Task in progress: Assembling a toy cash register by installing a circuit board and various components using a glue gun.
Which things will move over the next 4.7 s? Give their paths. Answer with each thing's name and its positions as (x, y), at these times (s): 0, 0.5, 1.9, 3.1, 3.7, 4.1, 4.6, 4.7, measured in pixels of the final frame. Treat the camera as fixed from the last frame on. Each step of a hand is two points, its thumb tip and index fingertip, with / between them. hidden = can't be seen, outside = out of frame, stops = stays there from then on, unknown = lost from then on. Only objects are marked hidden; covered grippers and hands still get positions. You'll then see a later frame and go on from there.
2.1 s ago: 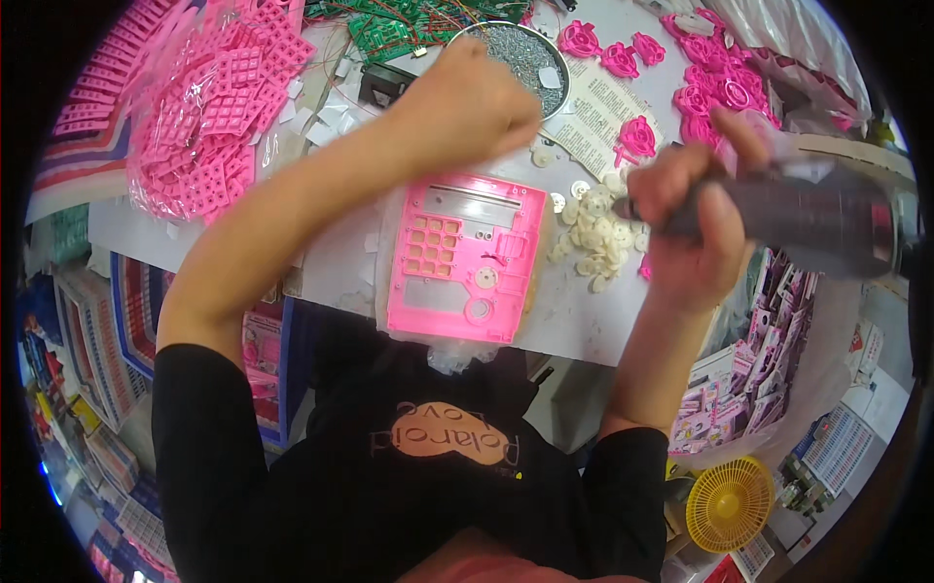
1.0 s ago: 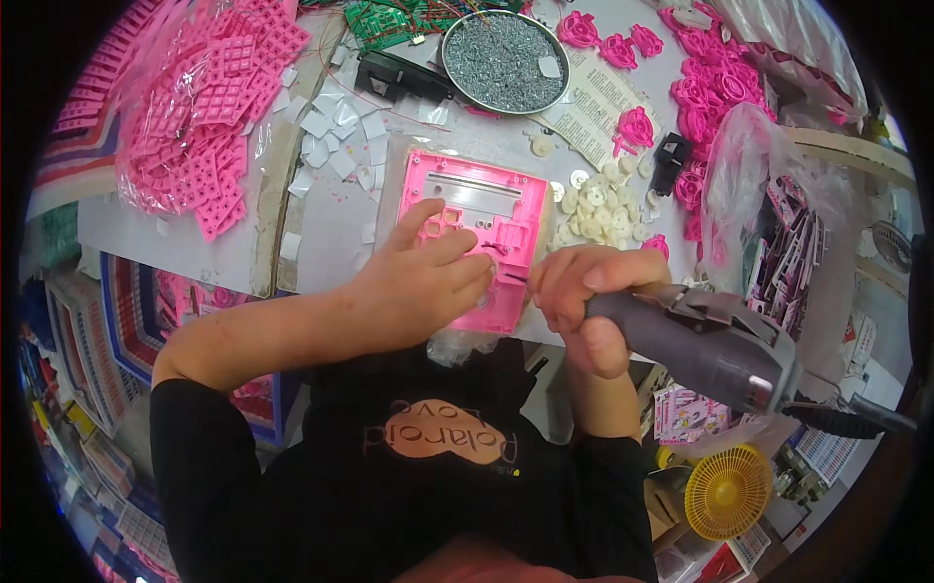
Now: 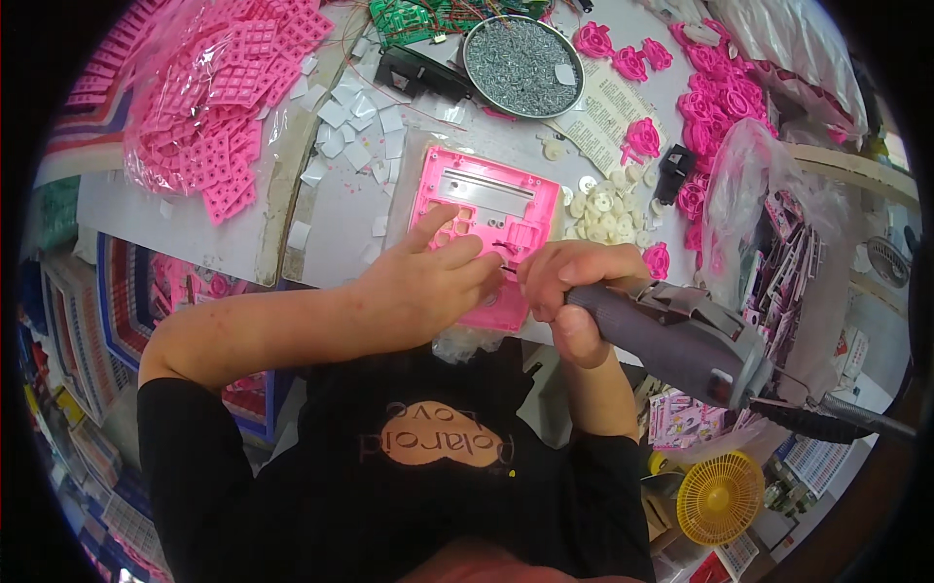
grey electric screwdriver: (664, 338) (601, 358) (823, 128) stops
pink keypad button sheet: hidden hidden (388, 166) (439, 232) stops
brown-backed circuit board with wires: hidden hidden outside outside outside (479, 38) (463, 64) (516, 54)
left hand: (459, 300)/(491, 276) (459, 303)/(477, 286) (335, 150)/(358, 153) (373, 251)/(384, 235) outside (423, 69)/(430, 53) (330, 149)/(296, 93) (301, 92)/(281, 50)
right hand: (558, 325)/(575, 267) (504, 307)/(523, 295) (522, 242)/(539, 194) (441, 286)/(450, 216) (421, 333)/(429, 237) (520, 135)/(501, 103) (484, 73)/(497, 57) (533, 68)/(539, 49)

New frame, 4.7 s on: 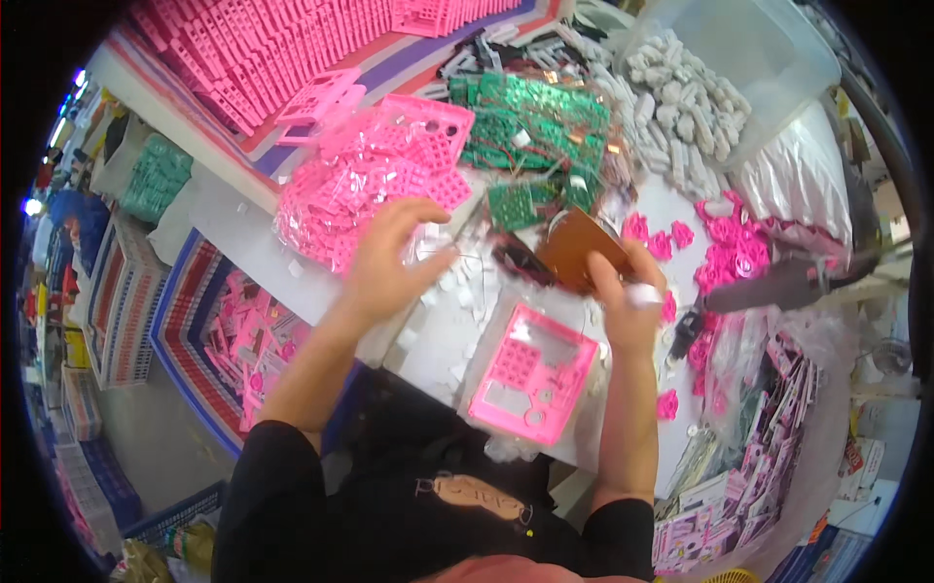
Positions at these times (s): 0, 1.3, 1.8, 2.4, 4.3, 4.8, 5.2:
brown-backed circuit board with wires: (581, 251) (495, 242) (671, 254) (607, 335) (508, 417) (519, 444) (520, 376)
bundle of green circuit boards: (533, 105) (523, 89) (543, 100) (538, 127) stops
left hand: (448, 242)/(440, 205) (481, 84)/(493, 66) (474, 103)/(477, 71) (528, 196)/(538, 154) (504, 421)/(511, 420) (503, 460)/(523, 435) (471, 446)/(483, 396)
right hand: (589, 261)/(594, 246) (506, 244)/(504, 235) (672, 247)/(663, 240) (628, 344)/(625, 323) (583, 478)/(591, 447) (533, 456)/(526, 420) (530, 368)/(526, 352)

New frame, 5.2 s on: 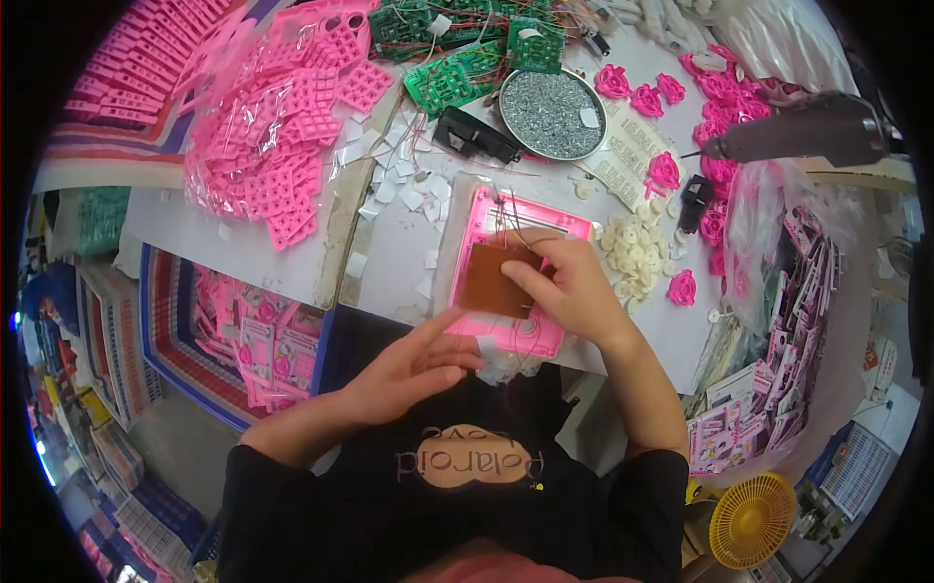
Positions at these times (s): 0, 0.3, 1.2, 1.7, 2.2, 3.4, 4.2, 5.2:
grey electric screwdriver: (800, 133) (800, 133) (800, 133) (800, 133) (800, 133) (735, 268) (674, 259) (692, 276)
brown-backed circuit board with wires: (501, 280) (495, 267) stops
left hand: (456, 378)/(462, 311) (427, 374)/(442, 320) (471, 348)/(480, 291) (539, 126)/(532, 121) (557, 142)/(546, 133) (538, 115)/(529, 111) (503, 285)/(492, 279) (538, 154)/(531, 146)
right hand: (512, 269)/(504, 249) (505, 253)/(503, 225) (507, 317)/(500, 272) (503, 313)/(498, 268) (828, 177)/(828, 151) (646, 264)/(680, 201) (550, 243)/(578, 212) (558, 276)/(580, 219)

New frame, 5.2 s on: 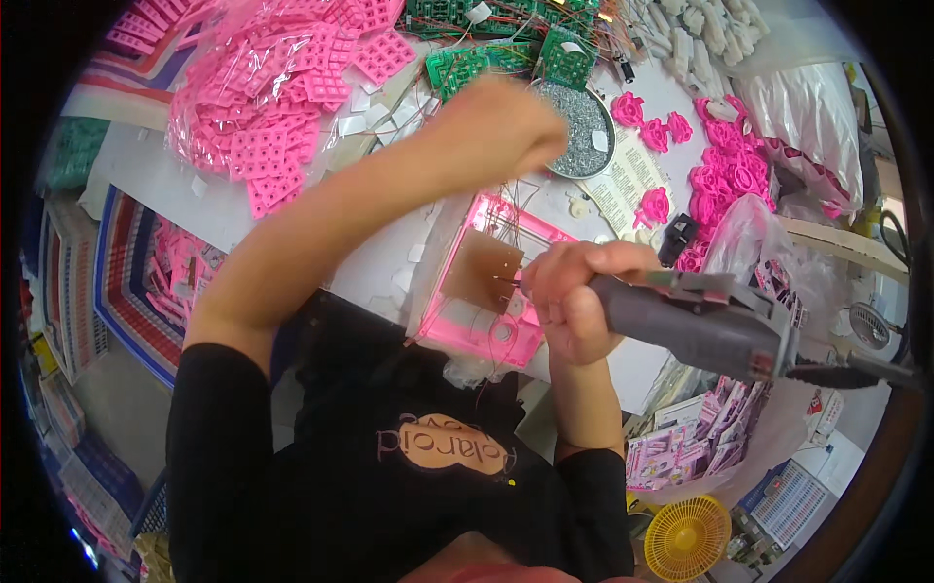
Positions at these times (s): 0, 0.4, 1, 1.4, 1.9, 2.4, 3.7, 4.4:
grey electric screwdriver: (683, 321) (626, 351) (666, 355) (644, 356) (612, 274) (668, 250) (786, 206) (786, 206)
left hand: (545, 166)/(539, 156) (556, 123)/(550, 124) (471, 266)/(470, 256) (460, 306)/(459, 291) (473, 347)/(465, 343) (456, 315)/(462, 308) (447, 306)/(454, 301) (456, 316)/(457, 308)
right hand: (567, 303)/(597, 252) (504, 329)/(529, 291) (551, 347)/(577, 290) (521, 341)/(550, 287) (479, 243)/(508, 221) (529, 241)/(581, 159) (485, 302)/(492, 292) (482, 307)/(486, 297)

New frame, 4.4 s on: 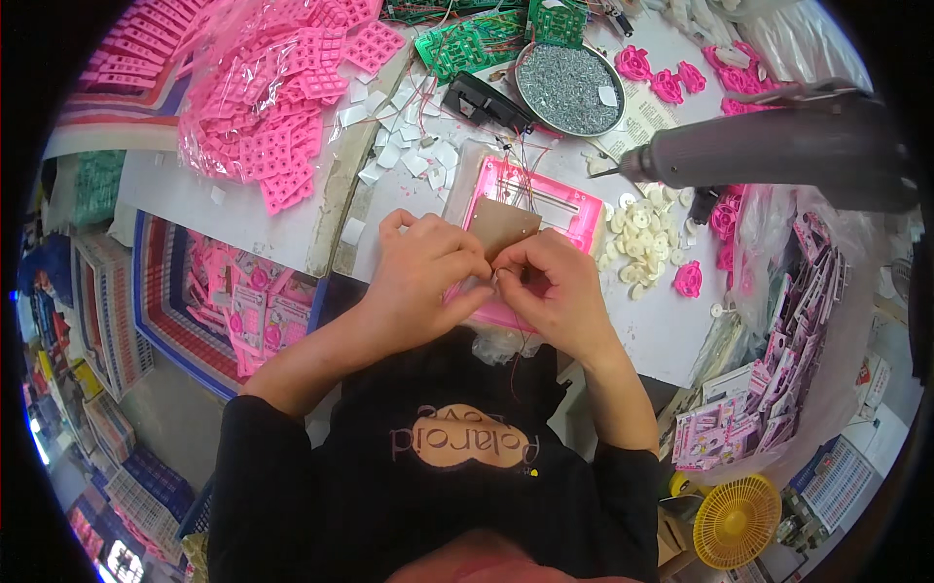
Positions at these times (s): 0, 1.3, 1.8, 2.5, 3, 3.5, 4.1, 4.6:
left hand: (479, 290)/(478, 280) (480, 274)/(485, 267) (475, 279)/(482, 266) (486, 290)/(499, 276) (437, 325)/(425, 313) (473, 245)/(467, 239) (471, 294)/(473, 286) (502, 307)/(517, 301)
right hand: (504, 277)/(507, 266) (503, 288)/(508, 268) (490, 305)/(494, 292) (493, 327)/(486, 300) (494, 321)/(485, 290) (482, 330)/(473, 278) (501, 326)/(498, 288) (502, 359)/(509, 346)

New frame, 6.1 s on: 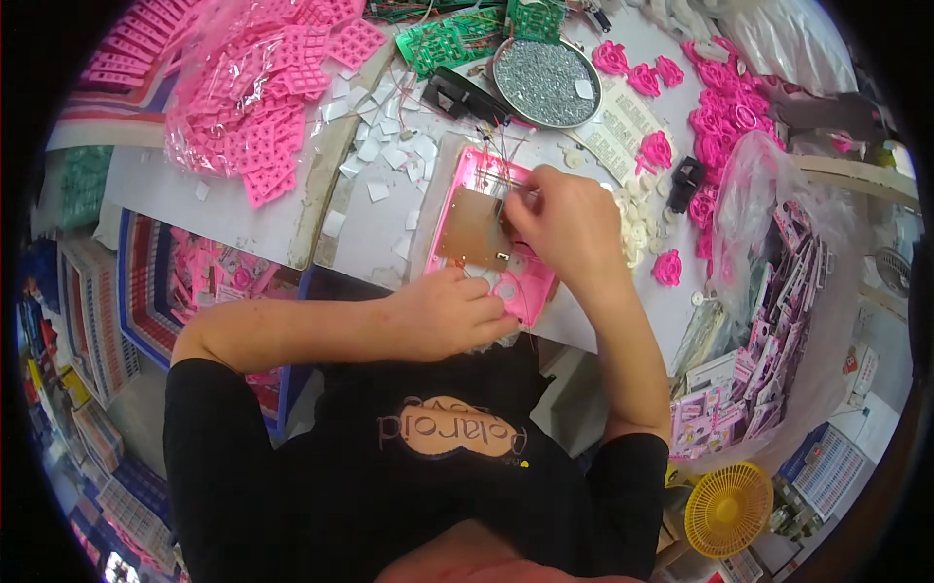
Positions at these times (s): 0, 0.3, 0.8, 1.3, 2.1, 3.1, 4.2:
left hand: (474, 334)/(507, 323) (485, 189)/(486, 176) (476, 375)/(493, 365) (482, 130)/(474, 116) (493, 176)/(499, 164) (504, 198)/(510, 190) (511, 217)/(514, 209)
right hand: (517, 194)/(531, 190) (512, 185)/(529, 185) (520, 190)/(523, 191) (524, 188)/(527, 188) (517, 190)/(523, 189) (536, 210)/(540, 200) (528, 246)/(536, 243)

